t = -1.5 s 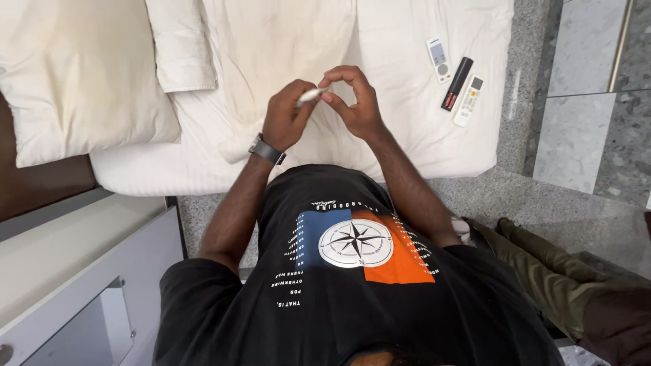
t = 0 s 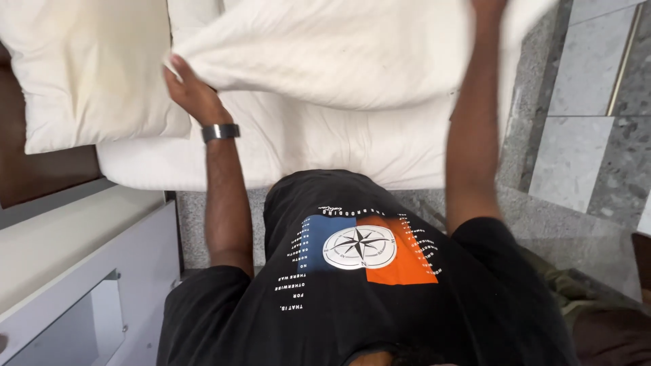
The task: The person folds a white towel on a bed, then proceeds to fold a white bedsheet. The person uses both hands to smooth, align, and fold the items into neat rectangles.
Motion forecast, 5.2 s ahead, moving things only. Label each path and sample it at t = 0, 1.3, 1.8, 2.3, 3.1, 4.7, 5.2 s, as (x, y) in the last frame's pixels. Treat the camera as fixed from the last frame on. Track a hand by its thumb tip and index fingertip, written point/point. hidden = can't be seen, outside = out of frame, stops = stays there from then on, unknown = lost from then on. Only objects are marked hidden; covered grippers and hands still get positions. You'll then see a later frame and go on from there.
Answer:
cream white towel: (341, 53) (326, 68) (352, 147) (338, 121) (328, 102) (329, 35) (332, 32)
left hand: (172, 62)/(167, 59) (234, 84)/(242, 93) (192, 45)/(205, 54) (182, 14)/(186, 34) (252, 165)/(248, 170) unknown

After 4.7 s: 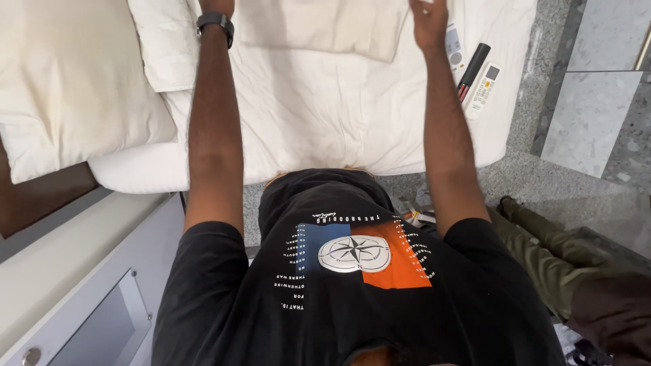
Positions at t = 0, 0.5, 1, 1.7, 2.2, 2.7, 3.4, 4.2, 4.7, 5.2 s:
cream white towel: (317, 25) (321, 19) (320, 30) (318, 113) (323, 107) (322, 105) (326, 94) (322, 97) (357, 125) (304, 35)
right hand: (408, 4)/outside (380, 60)/(389, 57) (379, 90)/(388, 97) (391, 112)/(397, 109) (381, 89)/(387, 88) (391, 75)/(399, 76) (369, 147)/(385, 137) (406, 139)/(406, 134) (493, 96)/(481, 96) (324, 33)/(337, 14)

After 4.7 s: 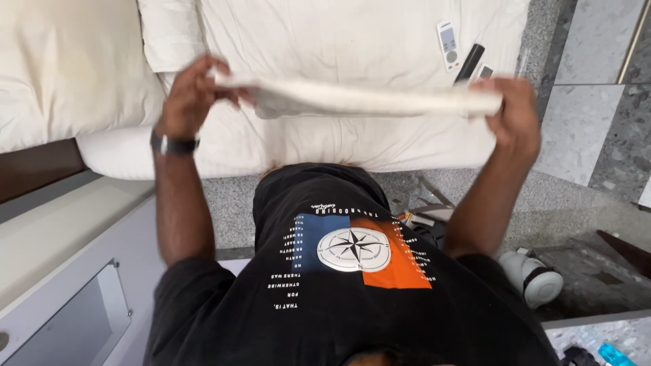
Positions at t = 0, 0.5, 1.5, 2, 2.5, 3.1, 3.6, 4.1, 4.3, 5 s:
cream white towel: (356, 100) (304, 22) (298, 23) (349, 71) outside (332, 89) (330, 62) (332, 51) stops
left hand: (210, 80)/(227, 64) (237, 43)/(242, 40) (253, 21)/outside outside unknown
right hand: (490, 77)/(478, 77) (324, 21)/(337, 3) (348, 24)/(343, 20) (412, 28)/(416, 32) outside (364, 160)/(361, 154) (378, 63)/(379, 51) (376, 77)/(386, 76) (383, 72)/(383, 83) (339, 74)/(334, 42)

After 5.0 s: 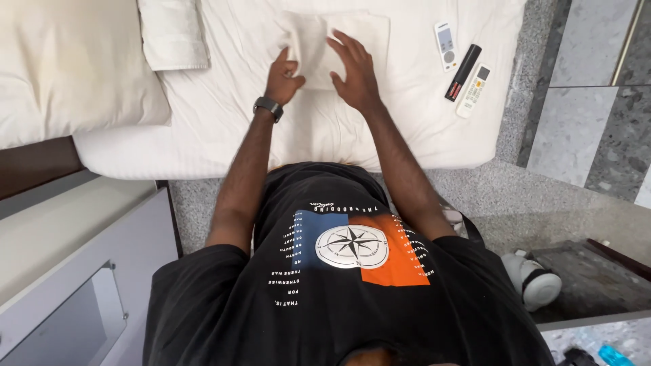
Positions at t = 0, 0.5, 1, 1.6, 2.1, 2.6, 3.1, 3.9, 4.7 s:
cream white towel: (331, 51) (324, 85) (354, 5) (324, 91) (328, 59) (328, 59) (321, 68) (319, 89) (324, 93)
left hand: (299, 79)/(286, 80) (294, 93)/(287, 89) (283, 16)/(294, 19) (283, 144)/(287, 145) (291, 52)/(294, 36) (301, 71)/(289, 65) (295, 81)/(287, 84) (294, 79)/(285, 78) (288, 75)/(285, 80)
right hand: (335, 73)/(329, 41) (349, 87)/(351, 77) (392, 20)/(394, 1) (344, 152)/(339, 148) (359, 56)/(368, 40) (348, 83)/(351, 84) (348, 74)/(355, 74) (343, 89)/(349, 82) (348, 83)/(350, 88)

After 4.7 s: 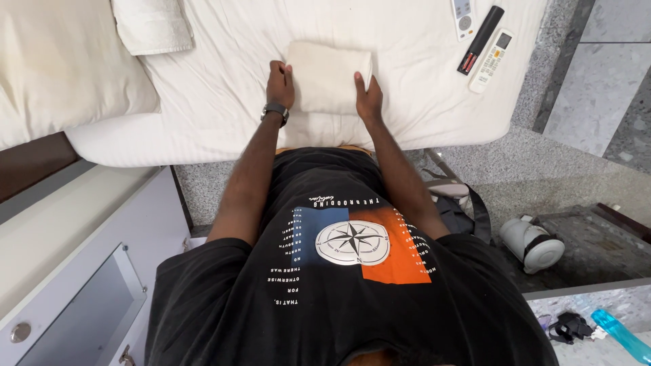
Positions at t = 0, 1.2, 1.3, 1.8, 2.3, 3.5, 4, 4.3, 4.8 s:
cream white towel: (329, 78) (323, 76) (324, 75) (323, 68) (288, 102) (186, 110) stops
white bedsheet: (244, 81) (244, 81) (244, 81) (244, 81) (244, 81) (310, 69) (352, 79) (351, 89) (360, 70)
left hand: (287, 63)/(284, 69) (302, 74)/(301, 67) (297, 75)/(297, 68) (308, 85)/(317, 74) (273, 129)/(254, 104) (250, 151)/(254, 125) (302, 151)/(290, 132) (351, 166)/(339, 145) (398, 150)/(393, 116)
right hand: (356, 71)/(359, 75) (347, 85)/(350, 67) (348, 87)/(353, 62) (316, 108)/(323, 96) (296, 138)/(305, 92) (310, 162)/(312, 135) (368, 174)/(368, 154) (418, 178)/(417, 158) (434, 147)/(433, 145)

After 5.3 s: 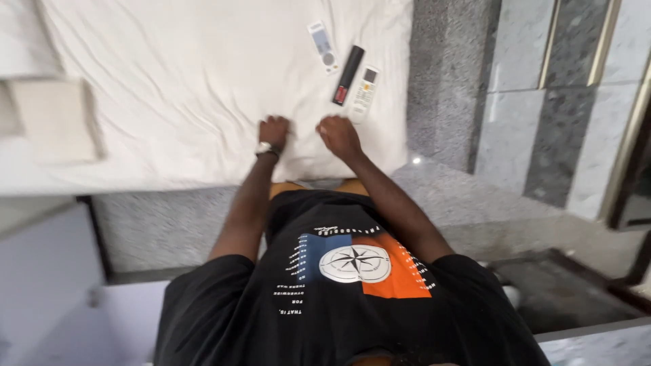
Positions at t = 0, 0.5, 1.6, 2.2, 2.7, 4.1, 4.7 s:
white bedsheet: (224, 91) (261, 125) (366, 84) (332, 44) (312, 36) outside outside
left hand: (283, 127)/(283, 123) (308, 142)/(299, 133) (346, 73)/(323, 76) (324, 69)/(299, 105) (377, 70)/(327, 102) outside outside
right hand: (320, 131)/(321, 128) (383, 96)/(397, 88) (402, 52)/(396, 18) (406, 56)/(383, 18) (400, 36)/(379, 16) outside outside

